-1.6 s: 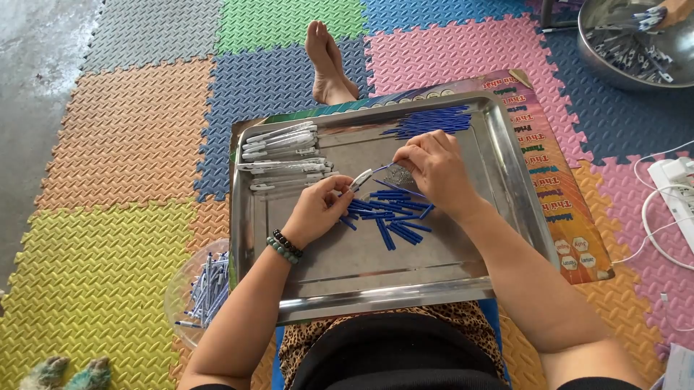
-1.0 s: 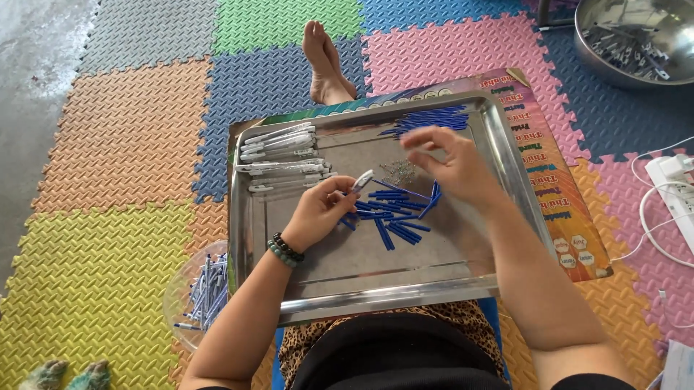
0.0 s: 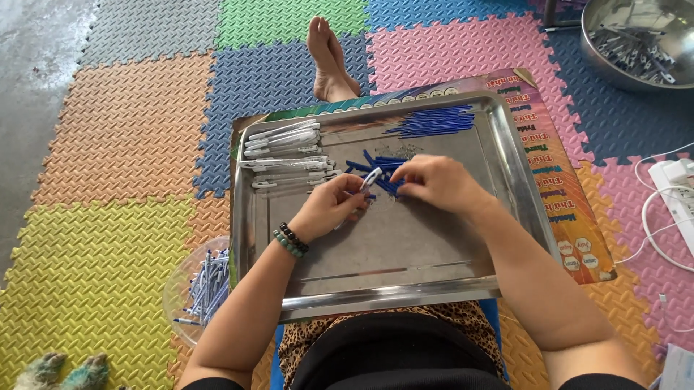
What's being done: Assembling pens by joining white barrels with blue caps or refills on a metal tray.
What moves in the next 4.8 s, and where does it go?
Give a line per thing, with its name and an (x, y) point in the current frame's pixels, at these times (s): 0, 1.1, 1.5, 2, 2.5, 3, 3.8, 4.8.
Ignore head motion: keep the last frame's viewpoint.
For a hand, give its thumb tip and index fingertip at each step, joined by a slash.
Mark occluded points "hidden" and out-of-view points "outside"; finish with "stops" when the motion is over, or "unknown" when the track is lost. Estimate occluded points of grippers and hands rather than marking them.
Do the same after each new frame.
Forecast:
white pen barrel: (367, 182) (354, 179) (368, 184) (366, 184) (362, 184) (364, 187) (364, 188) (256, 178)
short blue pen tube: hidden (372, 181) (400, 154) (390, 163) (387, 173) (388, 179) hidden hidden
left hand: (361, 198)/(365, 187) (350, 195)/(353, 177) (359, 204)/(365, 184) (356, 200)/(363, 181) (347, 193)/(358, 180) (349, 195)/(359, 185) (350, 195)/(353, 189) (245, 195)/(247, 187)
right hand: (400, 193)/(399, 183) (379, 198)/(370, 189) (399, 162)/(406, 137) (399, 158)/(401, 152) (393, 171)/(393, 172) (395, 180)/(394, 179) (392, 180)/(389, 181) (415, 151)/(416, 148)

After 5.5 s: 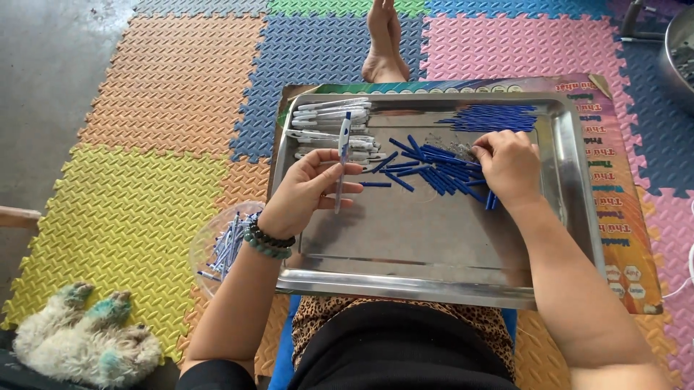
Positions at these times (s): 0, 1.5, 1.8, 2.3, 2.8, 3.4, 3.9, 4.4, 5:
white pen barrel: hidden (407, 154) (418, 157) (419, 164) (395, 145) (399, 152) (409, 161) (398, 146) (394, 150)
thin blue ink refill: hidden hidden hidden hidden (472, 132) (450, 139) (448, 149) hidden hidden
left hand: (337, 164)/(343, 157) (387, 168)/(395, 162) (395, 168)/(406, 161) (398, 174)/(407, 167) (379, 160)/(386, 155) (380, 166)/(389, 159) (386, 170)/(396, 164) (381, 164)/(391, 155) (378, 165)/(384, 158)
right hand: (475, 148)/(476, 147) (464, 145)/(462, 144) (451, 150)/(452, 148) (444, 160)/(442, 154) (490, 135)/(493, 128) (467, 137)/(465, 138) (467, 138)/(465, 136) (433, 154)/(437, 117) (446, 147)/(445, 144)

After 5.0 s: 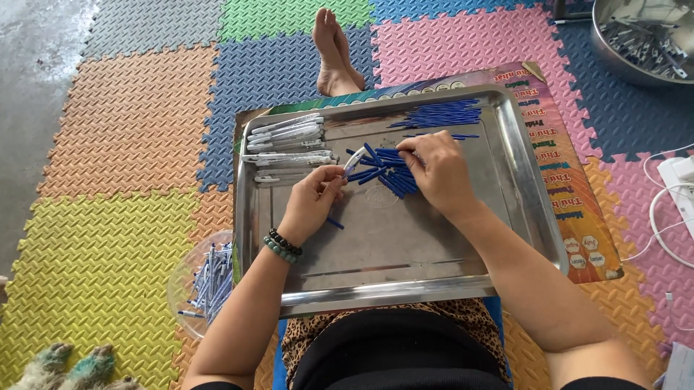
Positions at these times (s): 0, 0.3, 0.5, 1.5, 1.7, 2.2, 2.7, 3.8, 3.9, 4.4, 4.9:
white pen barrel: (351, 164) (358, 167) (364, 173) (367, 179) (367, 178) (368, 181) (369, 180) (373, 181) (374, 181) (373, 180) (223, 190)
left hand: (338, 180)/(343, 172) (341, 184)/(349, 174) (344, 184)/(351, 176) (350, 188)/(356, 182) (349, 187)/(355, 182) (351, 191)/(357, 185) (351, 192)/(357, 186) (357, 190)/(359, 185) (357, 191)/(360, 186) (355, 190)/(359, 185) (209, 209)/(210, 199)
right hand: (399, 154)/(397, 151) (398, 154)/(393, 151) (399, 156)/(394, 153) (391, 173)/(389, 173) (396, 170)/(393, 167) (391, 172)/(393, 174) (392, 174)/(390, 172) (396, 159)/(404, 189) (397, 159)/(405, 190) (393, 159)/(401, 192) (427, 141)/(427, 138)

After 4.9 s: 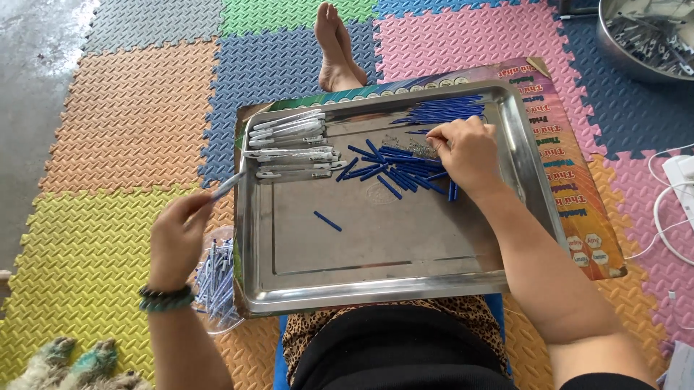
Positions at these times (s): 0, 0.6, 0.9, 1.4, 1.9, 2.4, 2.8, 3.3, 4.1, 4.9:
white pen barrel: hidden hidden hidden hidden (316, 177) (362, 157) (366, 164) (401, 179) (361, 160) (372, 169)
thin blue ink refill: (440, 136) (440, 136) (440, 136) (440, 136) (440, 136) (440, 136) (440, 136) (437, 140) (433, 143) (402, 157)
short blue pen tube: (327, 221) (327, 221) (330, 226) (347, 205) stops
left hand: (211, 208)/(212, 197) (220, 225)/(221, 212) (326, 221)/(331, 215) (316, 187)/(313, 182) (320, 176)/(317, 171) (334, 147)/(334, 149) (339, 158)/(342, 162) (391, 202)/(394, 185) (355, 175)/(358, 163) (359, 185)/(365, 169)
right hand: (429, 139)/(429, 136) (445, 152)/(447, 148) (450, 168)/(453, 165) (448, 144)/(442, 138) (428, 151)/(427, 148) (404, 161)/(411, 155) (404, 165)/(405, 160) (416, 156)/(420, 155) (455, 147)/(456, 144) (418, 152)/(415, 149)

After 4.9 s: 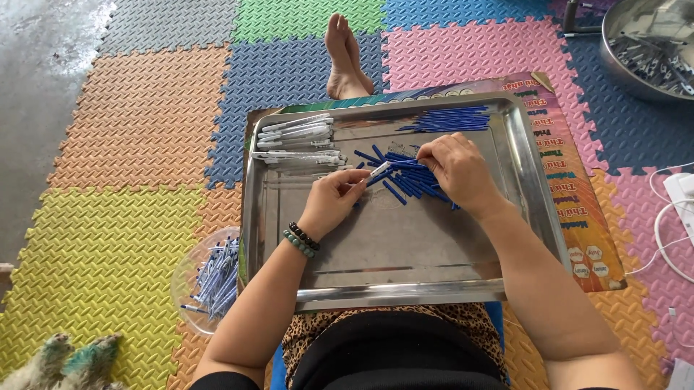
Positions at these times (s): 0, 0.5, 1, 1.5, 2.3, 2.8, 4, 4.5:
white pen barrel: (375, 172) (377, 174) (360, 158) (374, 175) (376, 178) (378, 185) (384, 179) (387, 180)
short blue pen tube: hidden hidden (394, 194) (399, 165) (403, 167) (402, 177) hidden hidden
left hand: (362, 188)/(369, 172) (368, 189)/(373, 168) (358, 171)/(355, 160) (368, 184)/(368, 174) (368, 187)/(368, 178) stops
right hand: (422, 157)/(418, 154) (390, 169)/(384, 148) (401, 196)/(405, 191) (411, 163)/(408, 160) (415, 166)/(413, 161) (411, 176)/(404, 172) (412, 168)/(414, 188) (413, 164)/(422, 192)

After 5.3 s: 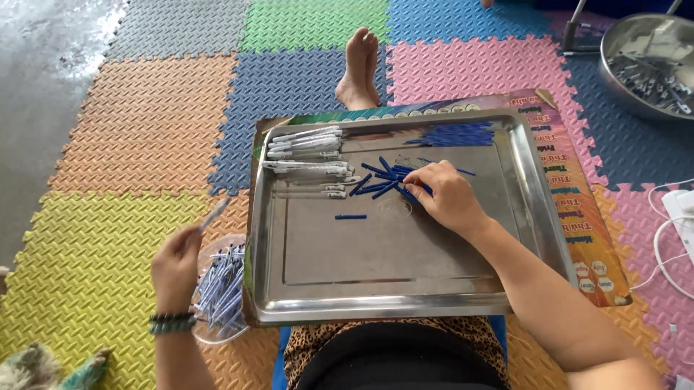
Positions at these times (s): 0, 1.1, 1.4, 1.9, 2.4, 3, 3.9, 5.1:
white pen barrel: (320, 195) (316, 201) (357, 176) (388, 172) (376, 167) (362, 173) (375, 184) (378, 184)
thin blue ink refill: (449, 167) (449, 167) (449, 167) (449, 167) (449, 167) (443, 146) (409, 170) hidden
left hand: (200, 237)/(197, 228) (305, 203)/(302, 199) (346, 188)/(345, 179) (372, 189)/(369, 181) (368, 189)/(368, 177) (353, 190)/(356, 177) (359, 200)/(366, 186) (360, 200)/(368, 186)
right hand: (407, 185)/(406, 182) (364, 184)/(372, 180) (398, 173)/(398, 168) (413, 168)/(415, 164) (443, 153)/(440, 145) (452, 153)/(456, 152) (411, 165)/(410, 163) (410, 173)/(410, 169)

